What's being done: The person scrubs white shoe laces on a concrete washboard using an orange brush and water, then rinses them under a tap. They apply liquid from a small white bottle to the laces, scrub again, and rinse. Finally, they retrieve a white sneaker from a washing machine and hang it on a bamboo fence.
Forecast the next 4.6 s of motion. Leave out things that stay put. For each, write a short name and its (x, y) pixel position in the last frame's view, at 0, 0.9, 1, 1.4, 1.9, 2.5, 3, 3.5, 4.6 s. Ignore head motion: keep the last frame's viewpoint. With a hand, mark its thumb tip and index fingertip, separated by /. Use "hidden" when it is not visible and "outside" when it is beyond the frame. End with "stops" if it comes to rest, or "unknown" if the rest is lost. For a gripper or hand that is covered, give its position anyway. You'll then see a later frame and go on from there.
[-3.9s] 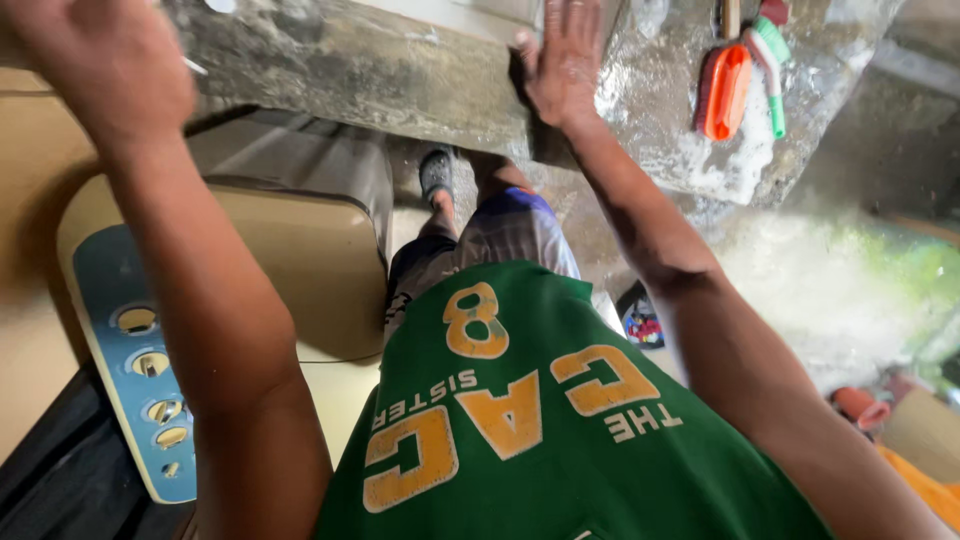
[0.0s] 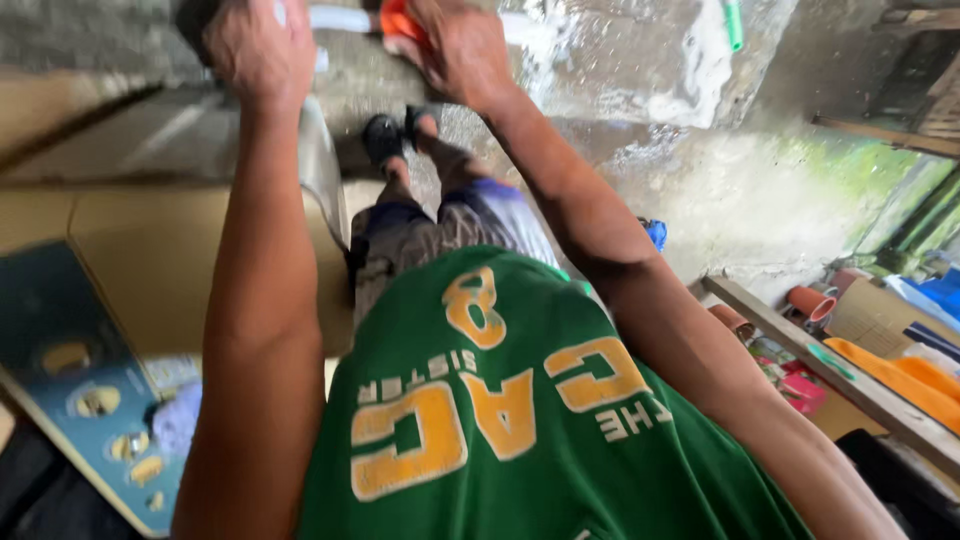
orange scrub brush: (402, 21) outside (438, 12) outside outside outside (572, 4) (640, 10) (666, 127)
bunch of white shoelaces: hidden (402, 23) (375, 21) (367, 22) (397, 22) (410, 19) (422, 22) (448, 25) (439, 36)
right hand: (426, 42)/(438, 15) (490, 5)/outside (459, 25)/(476, 3) (428, 9)/outside outside outside (560, 18)/(572, 4) (630, 4)/(642, 2) (690, 102)/(679, 123)

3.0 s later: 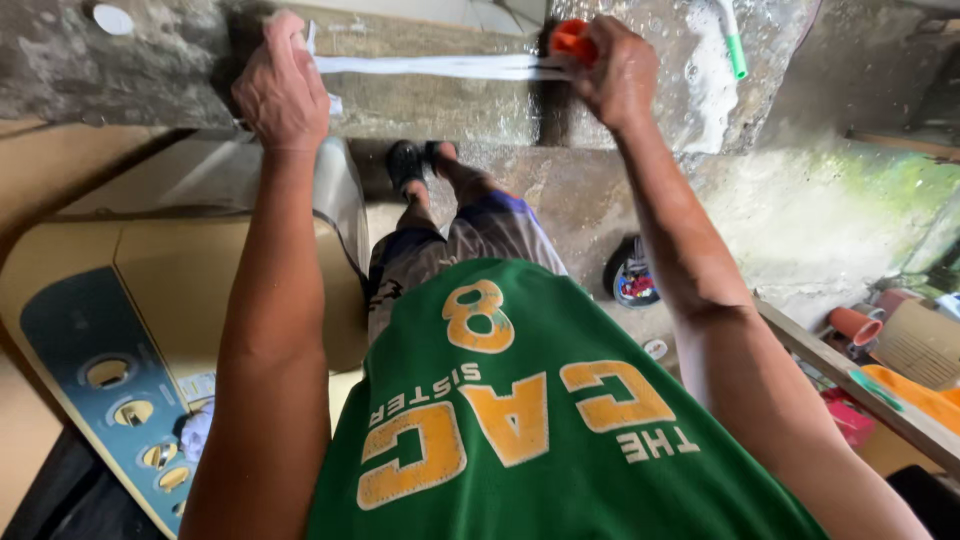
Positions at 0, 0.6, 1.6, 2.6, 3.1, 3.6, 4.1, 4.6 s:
orange scrub brush: (573, 42) (641, 46) (668, 155) (711, 106) (646, 66) (599, 36) (665, 62) (414, 91)
bunch of white shoelaces: (427, 66) (452, 67) (442, 80) (861, 165) (502, 97) (518, 96) (545, 95) (540, 107)
left hand: (298, 41)/(293, 15) (310, 43)/(304, 12) (546, 98)/(549, 80) (819, 196)/(859, 136) (421, 125)/(422, 80) (467, 125)/(463, 88) (420, 113)/(419, 93) (371, 110)/(372, 108)
right hand: (561, 56)/(572, 43) (628, 41)/(641, 39) (692, 131)/(682, 151) (744, 92)/(728, 108) (618, 100)/(647, 73) (597, 43)/(606, 37) (661, 89)/(674, 63) (431, 118)/(429, 84)

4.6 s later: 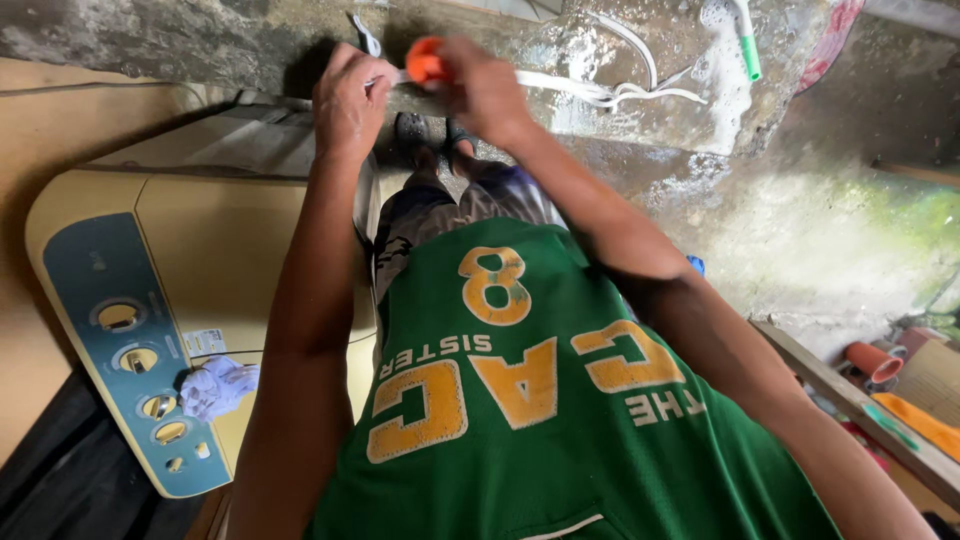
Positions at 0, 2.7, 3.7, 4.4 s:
orange scrub brush: (429, 62) (532, 42) (491, 43) (527, 51)
bunch of white shoelaces: (547, 81) (450, 55) (432, 52) (459, 59)
left hand: (387, 76)/(387, 73) (361, 45)/(352, 44) (354, 55)/(348, 56) (357, 61)/(347, 56)
right hand: (443, 90)/(443, 55) (534, 27)/(531, 42) (477, 72)/(490, 35) (505, 62)/(517, 47)

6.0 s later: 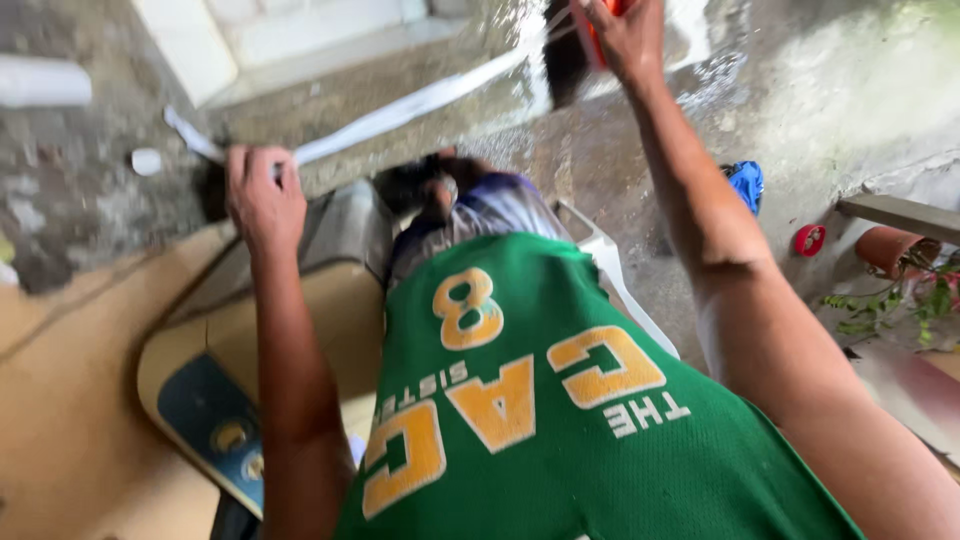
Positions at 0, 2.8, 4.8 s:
bunch of white shoelaces: (393, 114) (376, 129) outside
left hand: (292, 162)/(286, 152) (317, 174)/(279, 148) outside

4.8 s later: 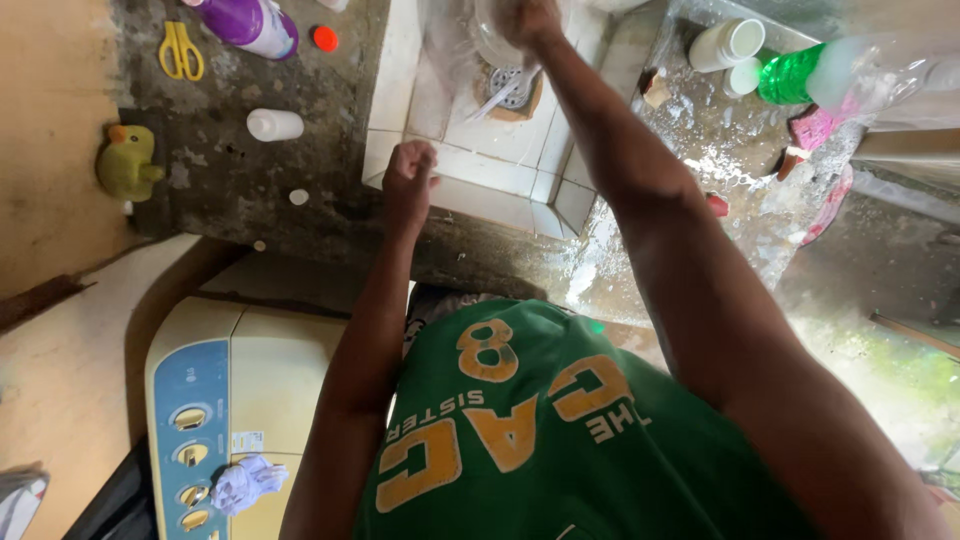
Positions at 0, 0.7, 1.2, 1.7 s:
bunch of white shoelaces: (502, 93) (515, 49) (522, 10) outside
left hand: (437, 137)/(430, 130) (491, 45)/(510, 20) outside outside
right hand: outside (507, 40)/outside outside (536, 5)/outside

